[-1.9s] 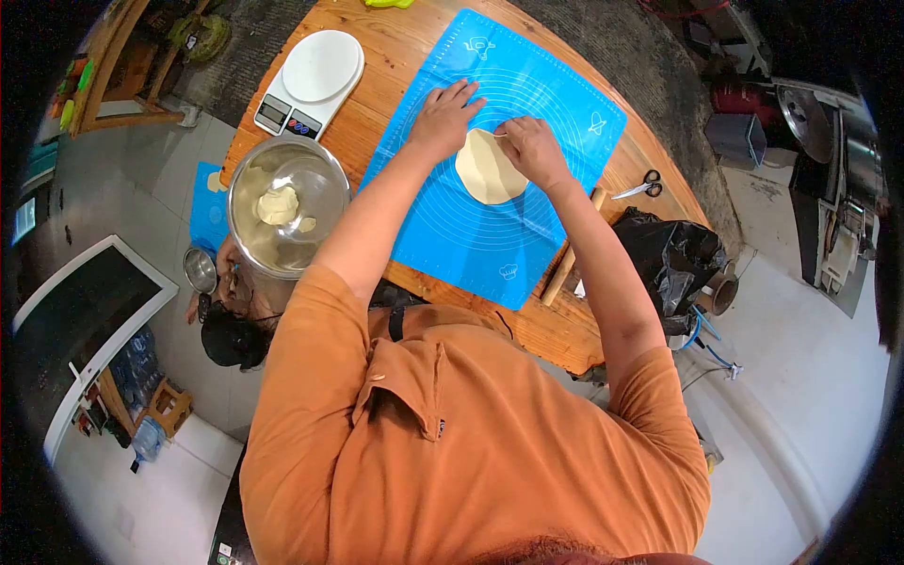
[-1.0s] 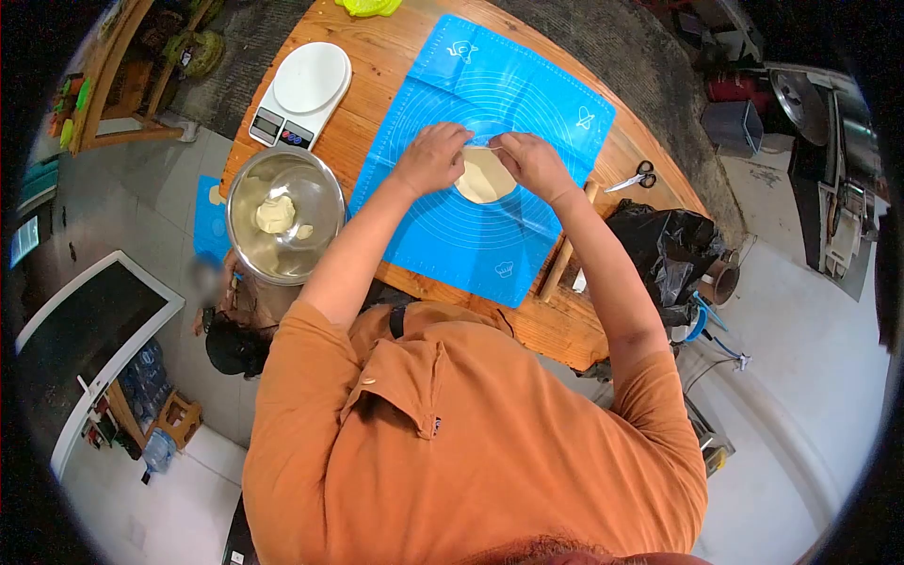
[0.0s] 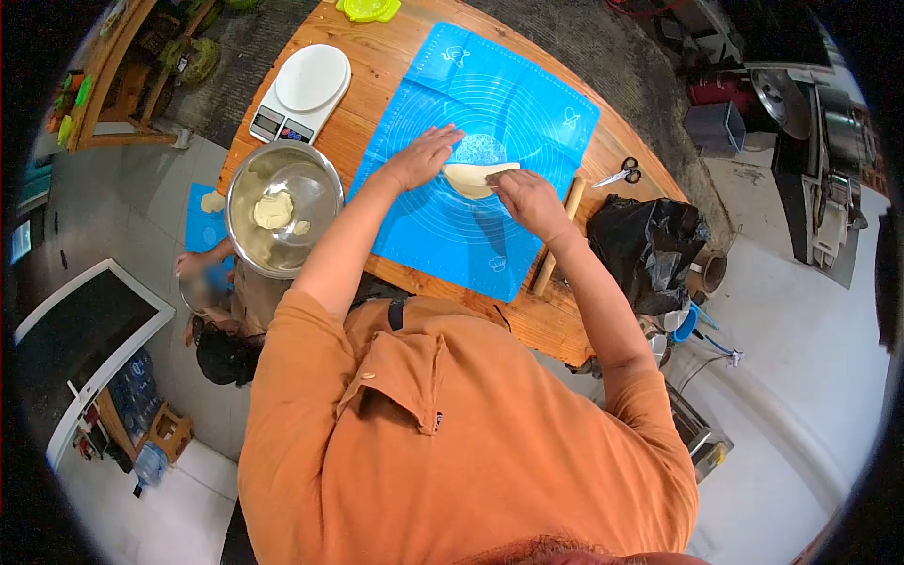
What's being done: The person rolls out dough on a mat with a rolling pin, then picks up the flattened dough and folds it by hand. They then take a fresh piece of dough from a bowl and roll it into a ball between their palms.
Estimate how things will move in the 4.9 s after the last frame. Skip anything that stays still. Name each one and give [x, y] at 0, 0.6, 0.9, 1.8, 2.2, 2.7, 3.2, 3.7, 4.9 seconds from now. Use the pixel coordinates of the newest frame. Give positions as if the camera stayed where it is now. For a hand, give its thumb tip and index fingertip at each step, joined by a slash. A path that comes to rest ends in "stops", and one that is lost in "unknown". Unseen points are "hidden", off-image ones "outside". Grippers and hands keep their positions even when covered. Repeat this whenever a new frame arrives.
flattened round dough sheet: [476, 179] [479, 198] [481, 201] [500, 250] [498, 170] [481, 86] [458, 75] [462, 72] [463, 59]
left hand: [450, 154]/[463, 137] [462, 168]/[468, 141] [473, 210]/[480, 165] [471, 251]/[485, 235] [474, 168]/[479, 158] [455, 76]/[456, 74] [448, 44]/[445, 44] [453, 45]/[450, 47] [453, 28]/[449, 29]
right hand: [497, 190]/[496, 183] [503, 218]/[503, 213] [501, 214]/[502, 206] [522, 258]/[524, 251] [528, 163]/[529, 158] [505, 77]/[507, 73] [479, 43]/[481, 43] [478, 58]/[481, 52] [483, 42]/[487, 41]

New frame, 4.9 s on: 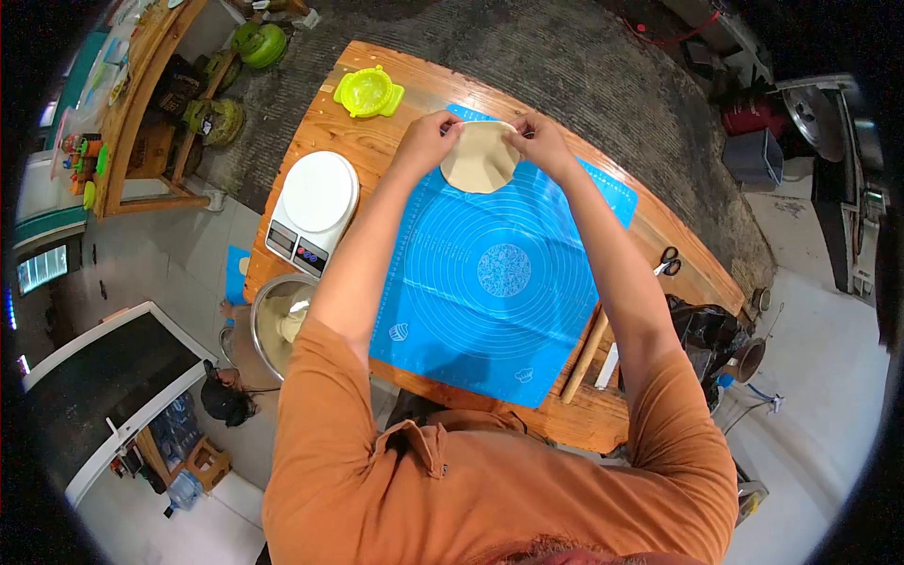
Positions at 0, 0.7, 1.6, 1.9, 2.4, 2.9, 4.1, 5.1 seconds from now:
large lump of dough: [290, 326] [290, 326] [290, 326] [290, 326] [290, 326] [296, 323] [313, 307] [291, 330]
left hand: [463, 126]/[459, 124] [457, 126]/[452, 111] [443, 362]/[444, 347] [459, 434]/[462, 422] [340, 385]/[329, 365] [326, 356]/[328, 351] [314, 346]/[314, 318] [292, 348]/[284, 329]
right hand: [500, 135]/[505, 131] [509, 145]/[514, 128] [505, 366]/[514, 341] [496, 408]/[505, 386] [506, 413]/[508, 390] [507, 425]/[509, 407] [462, 410]/[462, 394] [359, 393]/[335, 377]

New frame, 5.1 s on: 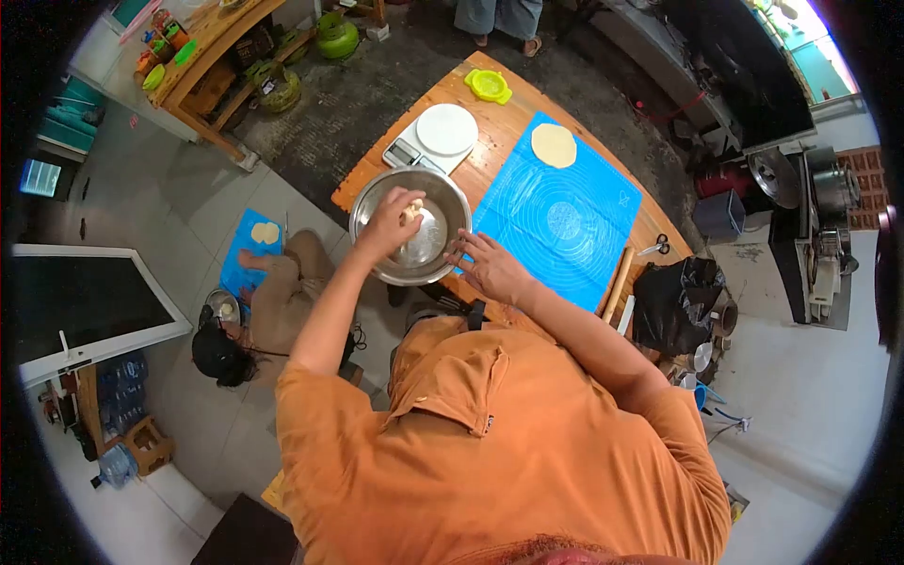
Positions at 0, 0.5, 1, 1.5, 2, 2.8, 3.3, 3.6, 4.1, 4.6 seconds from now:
large lump of dough: [412, 210] [451, 246] [479, 226] [493, 214] [510, 230] [536, 256] [595, 303] [625, 311] [637, 338] [630, 350]
left hand: [420, 218]/[423, 196] [455, 214]/[457, 214] [484, 198]/[476, 190] [488, 216]/[491, 193] [519, 242]/[502, 198] [548, 273]/[538, 237] [603, 324]/[606, 275] [641, 328]/[637, 296] [652, 340]/[644, 326] [640, 338]/[637, 337]
right hand: [463, 277]/[447, 257] [465, 259]/[471, 211] [473, 244]/[483, 207] [501, 244]/[515, 197] [514, 239]/[524, 213] [549, 258]/[555, 240] [607, 306]/[612, 295] [650, 321]/[647, 296] [657, 356]/[660, 335] [653, 379]/[660, 344]

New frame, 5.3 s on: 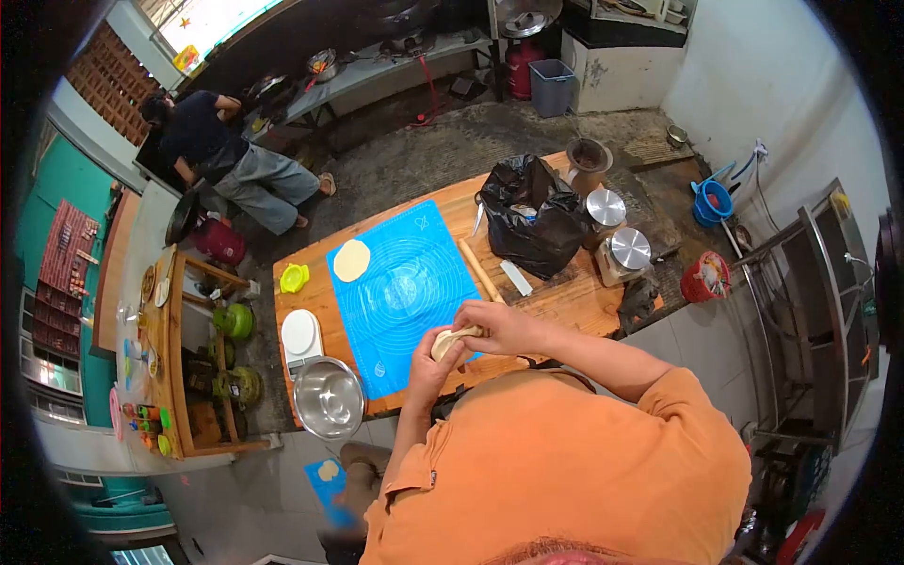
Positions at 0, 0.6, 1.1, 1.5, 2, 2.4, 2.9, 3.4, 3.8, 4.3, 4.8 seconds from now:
large lump of dough: [448, 342] [463, 349] [461, 340] [433, 305] [450, 314] [463, 331] [482, 350] [448, 358] [385, 381] [353, 365] [319, 345]
left hand: [461, 342]/[455, 327] [455, 336]/[466, 332] [445, 328]/[465, 325] [410, 294]/[437, 287] [428, 298]/[454, 295] [467, 327]/[469, 316] [477, 334]/[484, 326] [436, 337]/[449, 333] [382, 363]/[397, 360] [354, 355]/[361, 354] [314, 338]/[318, 334]
right hand: [464, 343]/[460, 331] [474, 355]/[462, 333] [468, 329]/[463, 315] [448, 294]/[428, 271] [468, 320]/[447, 294] [482, 329]/[470, 313] [491, 339]/[479, 326] [456, 363]/[436, 337] [390, 383]/[373, 364] [365, 356]/[351, 347] [325, 335]/[319, 323]

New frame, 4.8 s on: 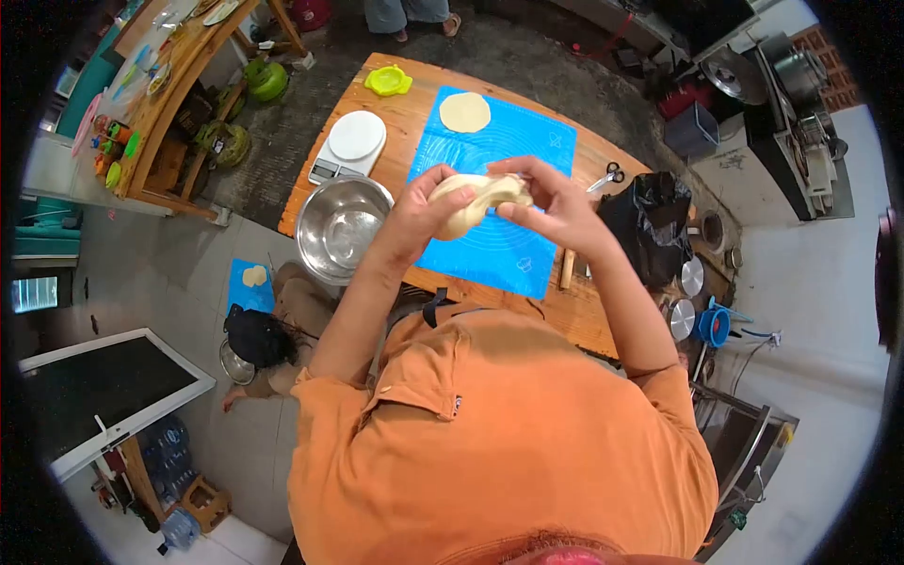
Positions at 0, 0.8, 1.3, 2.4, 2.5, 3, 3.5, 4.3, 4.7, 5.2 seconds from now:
large lump of dough: [469, 202] [489, 270] [558, 265] [532, 251] [533, 259] [530, 286] [530, 283] [537, 279] [377, 197] [357, 222]
dough piece shaped into a ball: hidden hidden hidden hidden hidden hidden hidden [591, 284] [650, 266] [593, 245]
left hand: [469, 189]/[467, 184] [486, 245]/[480, 252] [559, 232]/[557, 236] [552, 255]/[543, 239] [550, 256]/[542, 246] [537, 258]/[537, 259] [555, 278]/[542, 273] [522, 289]/[535, 275] [393, 202]/[376, 193] [365, 225]/[352, 215]
right hand: [502, 204]/[496, 181] [509, 263]/[511, 249] [596, 257]/[591, 241] [564, 261]/[571, 242] [569, 266]/[572, 247] [563, 305]/[561, 273] [561, 294]/[568, 281] [572, 293]/[569, 284] [648, 260]/[650, 254] [609, 238]/[595, 223]

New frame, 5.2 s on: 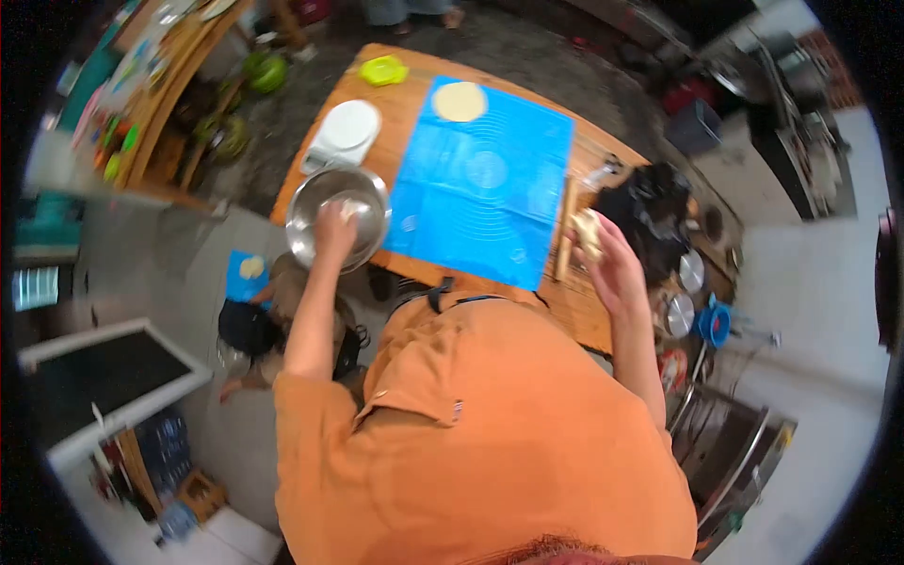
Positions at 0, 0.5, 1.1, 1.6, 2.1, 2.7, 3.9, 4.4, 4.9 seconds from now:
large lump of dough: [347, 210] [360, 230] stops
dough piece shaped into a ball: [586, 233] [587, 213] hidden hidden hidden hidden [571, 213] [560, 206] [558, 206]
left hand: [355, 213]/[343, 204] [505, 271]/[508, 262] [591, 170]/[611, 164] [610, 157]/[626, 110] [634, 184]/[659, 127] [612, 175]/[631, 143] [552, 129]/[620, 140] [531, 115]/[605, 118] [539, 124]/[596, 118]
right hand: [602, 226]/[588, 211] [607, 207]/[584, 194] [606, 195]/[629, 140] [654, 313]/[702, 167] [709, 273]/[737, 131] [678, 266]/[702, 116] [747, 178]/[710, 96] [623, 195]/[634, 154] [564, 230]/[580, 196]

